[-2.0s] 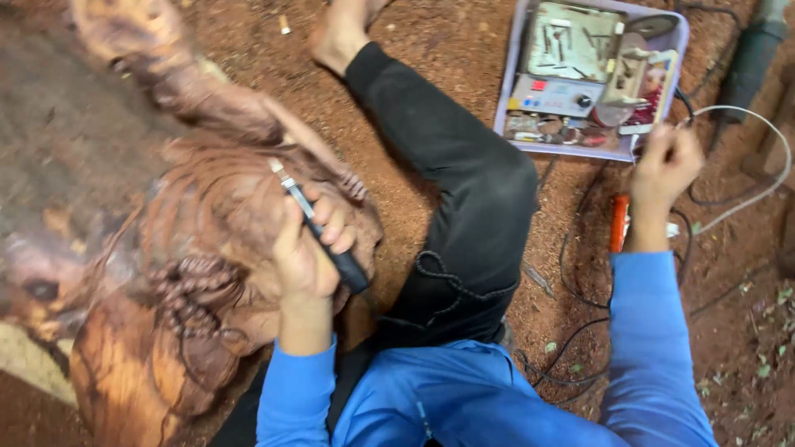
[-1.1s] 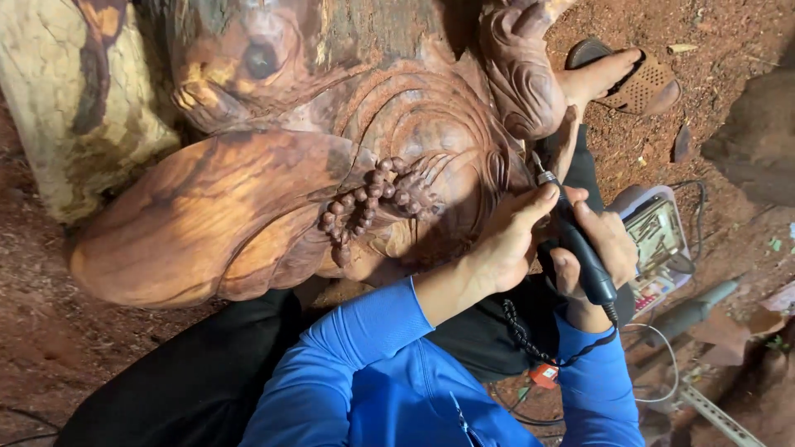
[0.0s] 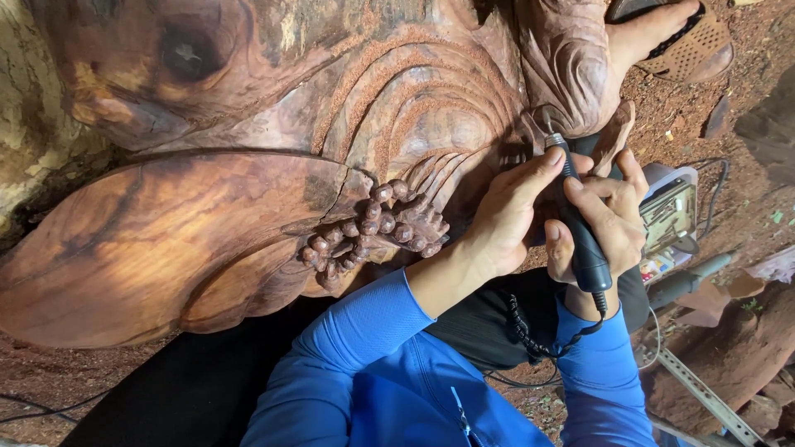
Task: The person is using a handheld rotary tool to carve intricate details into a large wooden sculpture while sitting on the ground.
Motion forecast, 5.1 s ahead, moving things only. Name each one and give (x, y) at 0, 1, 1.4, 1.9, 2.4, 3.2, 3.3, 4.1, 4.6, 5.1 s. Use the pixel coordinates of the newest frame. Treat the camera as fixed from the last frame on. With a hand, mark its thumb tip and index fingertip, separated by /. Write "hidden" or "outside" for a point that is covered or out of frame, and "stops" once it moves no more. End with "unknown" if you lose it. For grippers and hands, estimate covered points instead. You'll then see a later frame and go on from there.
black handheld rotary carving tool: (576, 214) (581, 211) (586, 215) (610, 206) (613, 204) (623, 230) (627, 285) (622, 280) (622, 215) (649, 285)
left hand: (556, 150)/(576, 155) (566, 156)/(594, 170) (560, 158)/(588, 173) (580, 165)/(616, 170) (574, 162)/(609, 163) (600, 194)/(638, 199) (624, 254)/(654, 253) (589, 244)/(630, 246) (576, 191)/(601, 204) (600, 263)/(616, 260)
right hand: (543, 223)/(564, 181) (554, 221)/(575, 183) (558, 228)/(576, 185) (595, 228)/(602, 185) (593, 221)/(598, 178) (611, 272)/(624, 219) (602, 331)/(632, 276) (608, 308)/(615, 270) (594, 235)/(593, 200) (624, 315)/(628, 275)

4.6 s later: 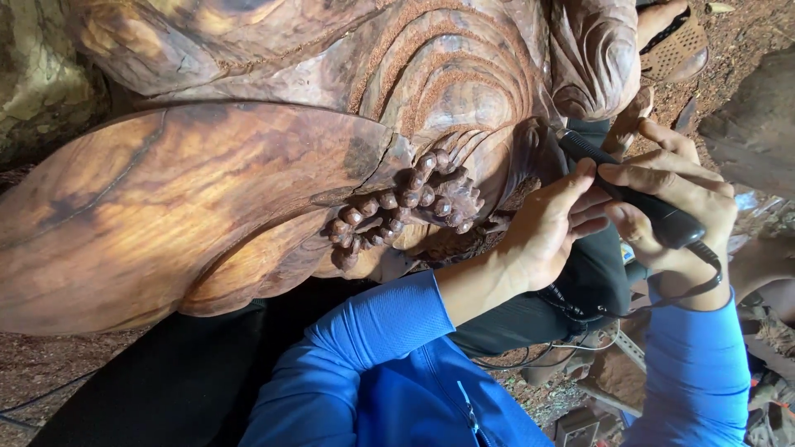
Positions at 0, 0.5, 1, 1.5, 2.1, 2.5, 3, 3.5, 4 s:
black handheld rotary carving tool: (630, 190) (654, 253) (600, 254) (589, 235) (590, 239) (591, 238) (599, 236) (597, 228) (601, 230)
left hand: (584, 171)/(606, 184) (608, 236)/(620, 235) (573, 231)/(601, 227) (560, 206)/(581, 231) (558, 212)/(580, 230) (559, 214)/(578, 229) (567, 211)/(589, 225) (561, 204)/(582, 231) (561, 206)/(584, 228)
right hand: (608, 206)/(606, 175) (635, 279)/(637, 244) (585, 275)/(591, 241) (570, 244)/(574, 219) (577, 249)/(575, 224) (578, 246)/(576, 224) (585, 247)/(581, 220) stops

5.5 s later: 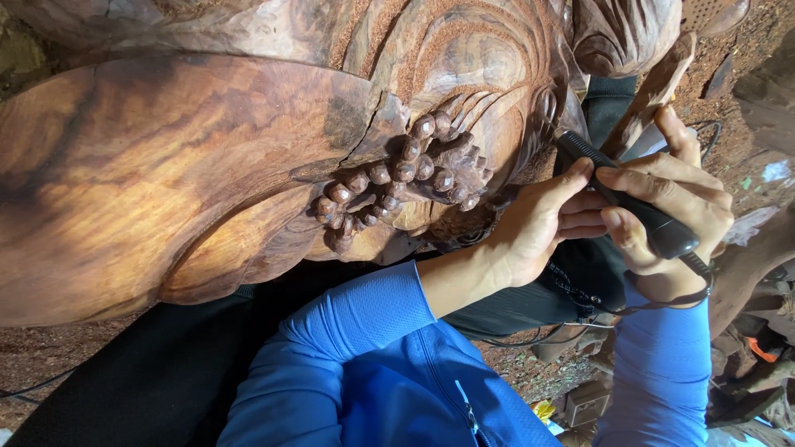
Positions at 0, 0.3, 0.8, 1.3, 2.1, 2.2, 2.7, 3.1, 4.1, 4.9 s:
black handheld rotary carving tool: (625, 195) (622, 194) (605, 199) (592, 191) (589, 191) (589, 191) (595, 194) (595, 195) (604, 187) (600, 173)
left hand: (582, 166)/(612, 189) (577, 167)/(606, 190) (561, 169)/(588, 190) (554, 159)/(578, 184) (549, 161)/(574, 183) (550, 158)/(577, 183) (555, 165)/(579, 187) (556, 166)/(579, 193) (561, 161)/(585, 185) (560, 150)/(581, 177)
right hand: (604, 205)/(602, 179) (602, 207)/(601, 181) (579, 212)/(577, 183) (568, 206)/(572, 173) (564, 206)/(565, 174) (565, 204)/(567, 172) (570, 205)/(573, 177) (576, 206)/(576, 177) (584, 201)/(584, 172) (576, 187)/(580, 163)

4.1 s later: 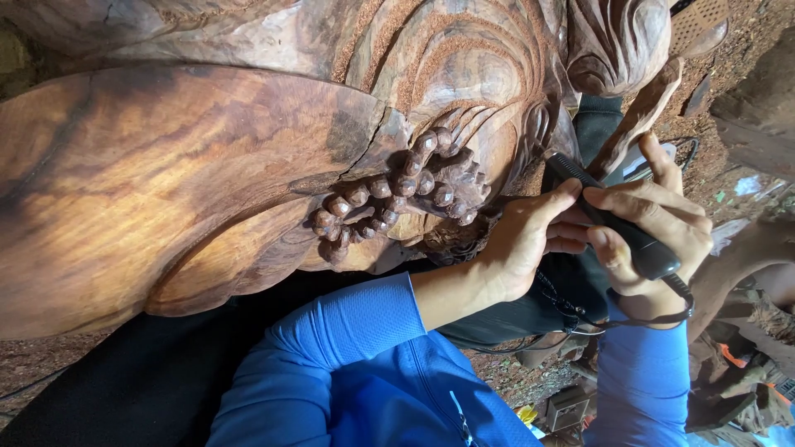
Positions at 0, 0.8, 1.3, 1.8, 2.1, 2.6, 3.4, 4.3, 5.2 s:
black handheld rotary carving tool: (610, 216) (608, 201) (617, 298) (570, 295) (561, 314) (576, 373) (561, 342) (564, 260) (557, 259)
left hand: (569, 186)/(591, 212) (569, 175)/(587, 204) (597, 277)/(605, 294) (564, 263)/(576, 275) (571, 282)/(581, 279) (618, 390)/(621, 375) (571, 339)/(579, 334) (550, 255)/(567, 258) (550, 249)/(567, 263)
right hand: (591, 229)/(591, 200) (584, 214)/(588, 190) (618, 333)/(629, 302) (550, 318)/(568, 283) (537, 338)/(558, 308) (541, 371)/(569, 360) (543, 356)/(581, 325) (551, 286)/(570, 251) (551, 286)/(566, 243)

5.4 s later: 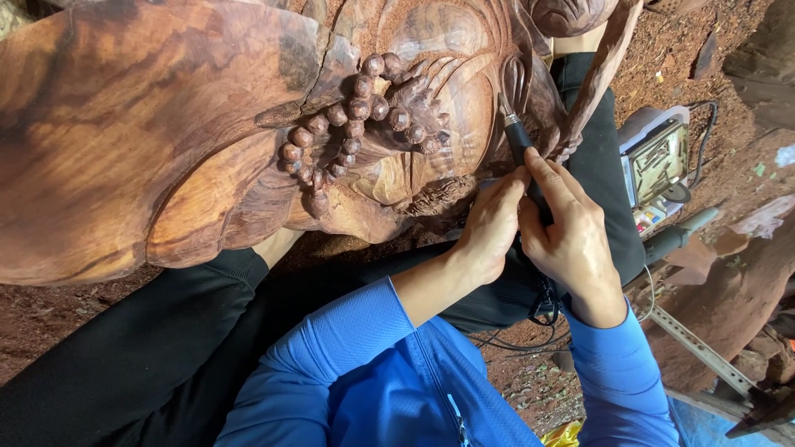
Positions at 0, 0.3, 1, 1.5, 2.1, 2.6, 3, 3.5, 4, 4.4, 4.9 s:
black handheld rotary carving tool: (528, 171) (529, 171) (527, 171) (533, 182) (534, 185) (527, 180) (525, 178) (526, 179) (524, 184) stops
left hand: (523, 169)/(543, 181) (523, 172)/(545, 179) (529, 170)/(547, 174) (527, 178)/(542, 182) (532, 185)/(546, 185) (524, 188)/(541, 188) (525, 185)/(545, 194) (524, 187)/(539, 187) (521, 193)/(536, 193) (524, 193)/(539, 201) (527, 189)/(541, 205)
right hand: (526, 200)/(525, 147) (527, 202)/(526, 149) (529, 204)/(528, 147) (533, 211)/(530, 154) (533, 215)/(531, 160) (525, 210)/(528, 158) (517, 209)/(527, 160) (517, 205)/(528, 160) (512, 213)/(528, 165) stops

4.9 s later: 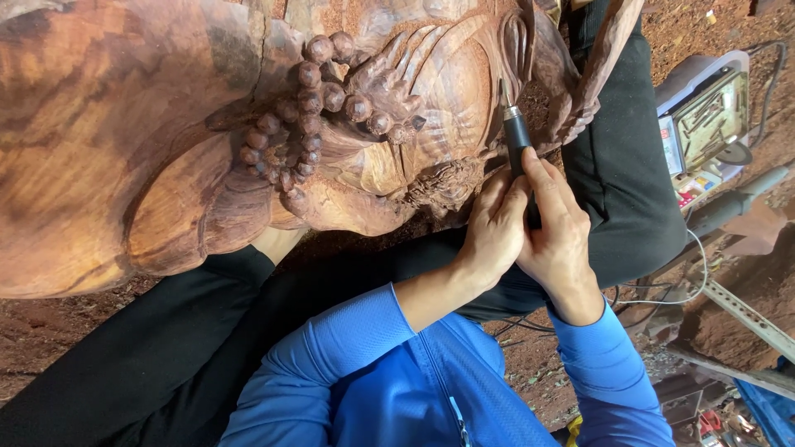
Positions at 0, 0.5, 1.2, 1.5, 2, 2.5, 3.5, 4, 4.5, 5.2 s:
black handheld rotary carving tool: (523, 165) (522, 167) (520, 173) (514, 160) (511, 166) (513, 174) (526, 177) (527, 179) (526, 179) (523, 186)
left hand: (522, 168)/(539, 185) (522, 171)/(539, 176) (519, 180)/(536, 187) (518, 170)/(532, 174) (517, 183)/(526, 181) (522, 190)/(528, 188) (534, 192)/(539, 186) (533, 195)/(539, 189) (534, 196)/(539, 189) (531, 209)/(536, 201)
right hand: (511, 196)/(522, 148) (514, 196)/(521, 150) (513, 200)/(521, 157) (510, 186)/(518, 144) (503, 195)/(515, 155) (501, 199)/(520, 163) (513, 200)/(536, 164) (514, 203)/(539, 166) (513, 203)/(537, 165) (510, 212)/(536, 177)

